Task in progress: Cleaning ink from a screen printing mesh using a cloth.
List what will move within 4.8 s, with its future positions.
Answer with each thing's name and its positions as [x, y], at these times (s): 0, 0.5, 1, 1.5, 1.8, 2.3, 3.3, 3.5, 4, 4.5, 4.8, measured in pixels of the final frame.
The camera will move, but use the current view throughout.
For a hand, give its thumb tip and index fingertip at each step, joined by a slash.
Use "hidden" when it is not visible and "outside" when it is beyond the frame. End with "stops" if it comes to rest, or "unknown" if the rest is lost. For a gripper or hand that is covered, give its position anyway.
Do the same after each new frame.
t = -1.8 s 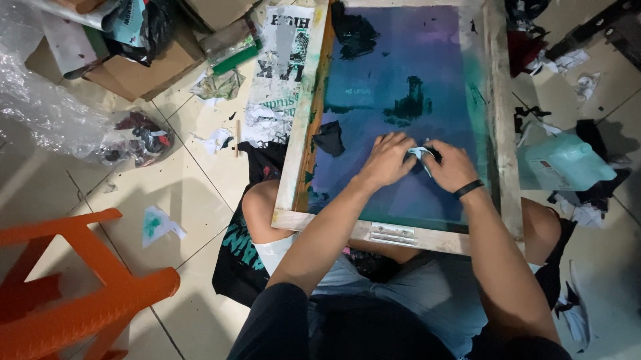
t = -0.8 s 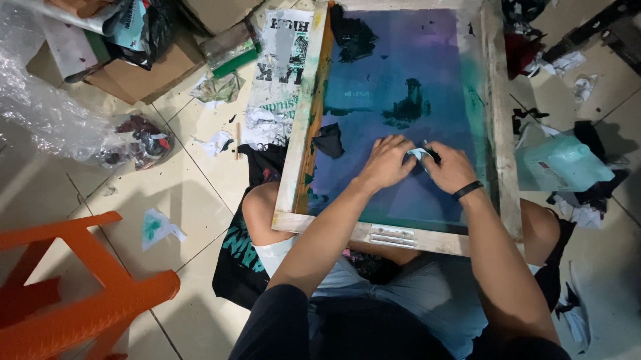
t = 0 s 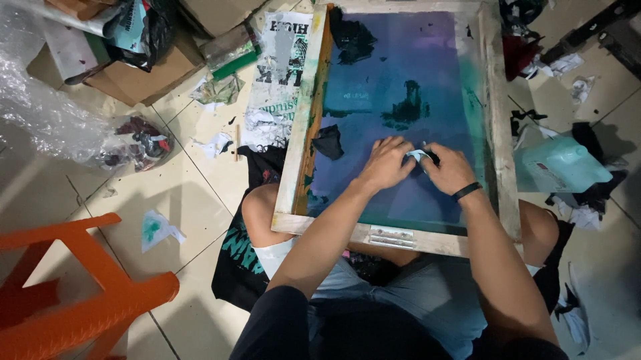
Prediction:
white ink-stained cloth: [418, 155] [417, 155] [417, 156] [417, 154] [414, 151] [410, 146] [429, 138] [433, 136] [418, 146] [403, 130] [431, 137]
left hand: [413, 161]/[412, 156] [414, 160]/[413, 154] [414, 160]/[413, 155] [414, 158]/[413, 154] [404, 141]/[406, 139] [396, 128]/[391, 130] [417, 155]/[430, 143] [426, 165]/[438, 157] [408, 139]/[413, 142] [391, 124]/[400, 124] [420, 154]/[429, 141]
right hand: [425, 157]/[423, 151] [425, 158]/[422, 151] [424, 157]/[422, 153] [426, 155]/[424, 149] [426, 151]/[421, 152] [428, 148]/[426, 147] [445, 127]/[429, 137] [435, 139]/[434, 136] [430, 142]/[424, 142] [422, 145]/[417, 143] [433, 140]/[425, 144]

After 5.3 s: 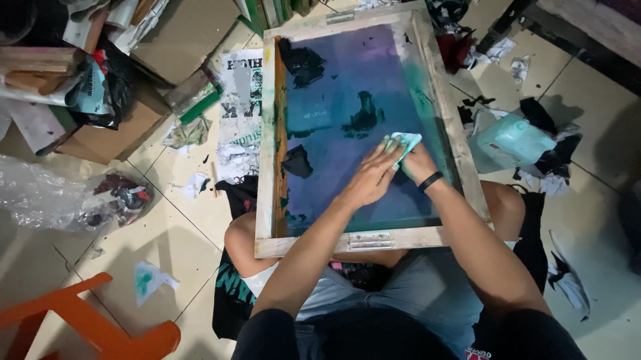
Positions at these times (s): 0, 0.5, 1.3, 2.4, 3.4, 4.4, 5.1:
white ink-stained cloth: [406, 145] [360, 138] [404, 156] [411, 155] [387, 150] [396, 138] [358, 144]
left hand: [395, 164]/[407, 147] [349, 139]/[356, 134] [395, 173]/[403, 162] [399, 168]/[408, 163] [374, 149]/[384, 146] [368, 140]/[364, 139] [352, 156]/[351, 144]
right hand: [396, 145]/[387, 140] [399, 135]/[400, 135] [414, 136]/[432, 121] [420, 127]/[436, 115] [438, 117]/[405, 108] [404, 136]/[402, 135] [389, 143]/[393, 125]

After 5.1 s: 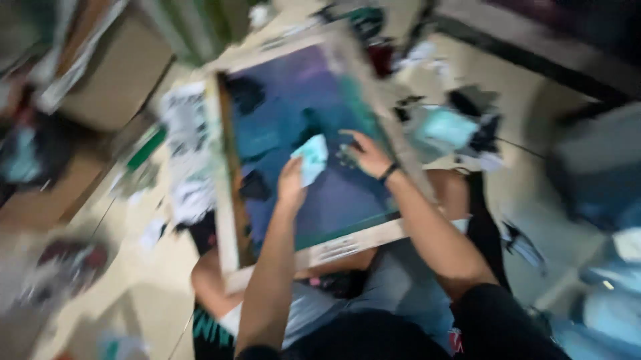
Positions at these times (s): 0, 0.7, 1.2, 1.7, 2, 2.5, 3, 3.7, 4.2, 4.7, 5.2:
white ink-stained cloth: [311, 158] [405, 127] [292, 158] [346, 164] [308, 174] [308, 187] [333, 186] [345, 162] [355, 154] [410, 153] [350, 168]
pale turquoise plastic jug: [443, 131] [443, 131] [455, 130] [457, 155] [419, 176] [425, 170] [431, 167] [444, 141] [455, 144] stops
left hand: [308, 170]/[304, 159] [400, 123]/[403, 118] [285, 150]/[287, 149] [337, 167]/[344, 160] [301, 179]/[304, 171] [301, 189]/[300, 181] [318, 186]/[325, 181] [337, 158]/[341, 156] [351, 150]/[353, 146] [387, 165]/[390, 156] [325, 177]/[324, 162]
right hand: [337, 152]/[338, 135] [455, 138]/[463, 125] [490, 123]/[492, 118] [380, 171]/[384, 144] [338, 205]/[348, 202] [336, 208]/[350, 202] [353, 200]/[373, 191] [470, 134]/[474, 125] [356, 149]/[358, 125] [412, 158]/[423, 142] [358, 161]/[354, 157]

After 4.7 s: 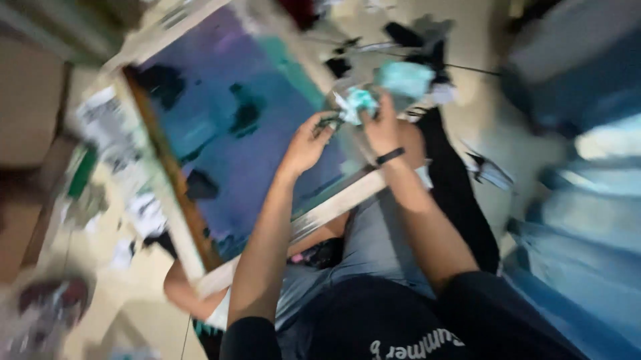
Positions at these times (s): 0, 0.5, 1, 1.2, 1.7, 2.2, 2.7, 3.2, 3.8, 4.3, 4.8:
white ink-stained cloth: [357, 104] [294, 140] [291, 142] [294, 141] [294, 155] [294, 167] [302, 162] [301, 193] [353, 160] [341, 168] [325, 180]
left hand: [333, 126]/[335, 114] [270, 157]/[265, 139] [293, 167]/[284, 148] [289, 169]/[288, 158] [281, 163]/[282, 154] [278, 164]/[282, 153] [276, 167]/[278, 154] [276, 165]/[277, 152] [300, 174]/[305, 161] [283, 168]/[287, 155] [284, 167]/[287, 155]
right hand: [363, 108]/[370, 88] [301, 129]/[295, 127] [295, 132]/[295, 124] [295, 131]/[294, 129] [301, 152]/[293, 143] [301, 168]/[304, 162] [303, 166]/[310, 166] [305, 199]/[306, 194] [353, 162]/[346, 153] [342, 168]/[339, 168] [330, 181]/[324, 178]

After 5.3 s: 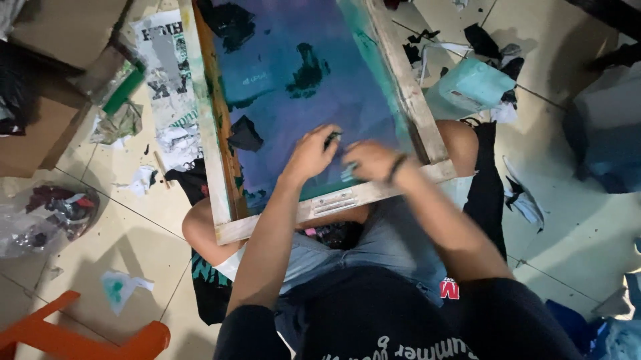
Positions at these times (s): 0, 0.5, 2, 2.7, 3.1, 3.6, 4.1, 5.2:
white ink-stained cloth: [349, 170] [340, 171] [353, 162] [376, 107] [370, 92] [357, 109] [350, 131] [344, 159]
left hand: [336, 139]/[340, 128] [330, 133]/[336, 123] [330, 131]/[338, 123] [344, 144]/[349, 136] [333, 141]/[334, 134] [331, 140]/[330, 131] [325, 138]/[328, 128] [333, 132]/[327, 114]
right hand: [353, 172]/[344, 167] [346, 175]/[334, 172] [354, 170]/[357, 170] [381, 116]/[382, 121] [375, 101]/[372, 103] [363, 120]/[364, 128] [356, 141]/[356, 146] [350, 152]/[350, 151]

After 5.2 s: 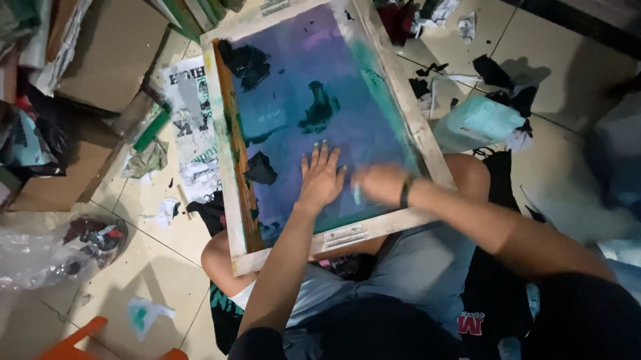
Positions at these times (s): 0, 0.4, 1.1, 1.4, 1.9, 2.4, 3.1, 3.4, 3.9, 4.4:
white ink-stained cloth: [357, 191] [350, 203] [378, 95] [351, 201] [360, 204] [337, 212] [377, 121] [341, 202] [343, 213] [352, 207]
left hand: [344, 167]/[338, 149] [334, 163]/[327, 144] [331, 162]/[337, 153] [317, 156]/[323, 147] [292, 149]/[299, 141] [339, 164]/[343, 153] [332, 159]/[337, 153] [330, 161]/[335, 154] [333, 169]/[336, 158] [326, 164]/[329, 155]
right hand: [362, 184]/[362, 182] [356, 206]/[346, 204] [376, 110]/[382, 106] [356, 210]/[356, 207] [367, 211]/[366, 210] [345, 217]/[343, 215] [386, 122]/[390, 125] [348, 210]/[348, 214] [353, 189]/[356, 191] [357, 211]/[351, 209]

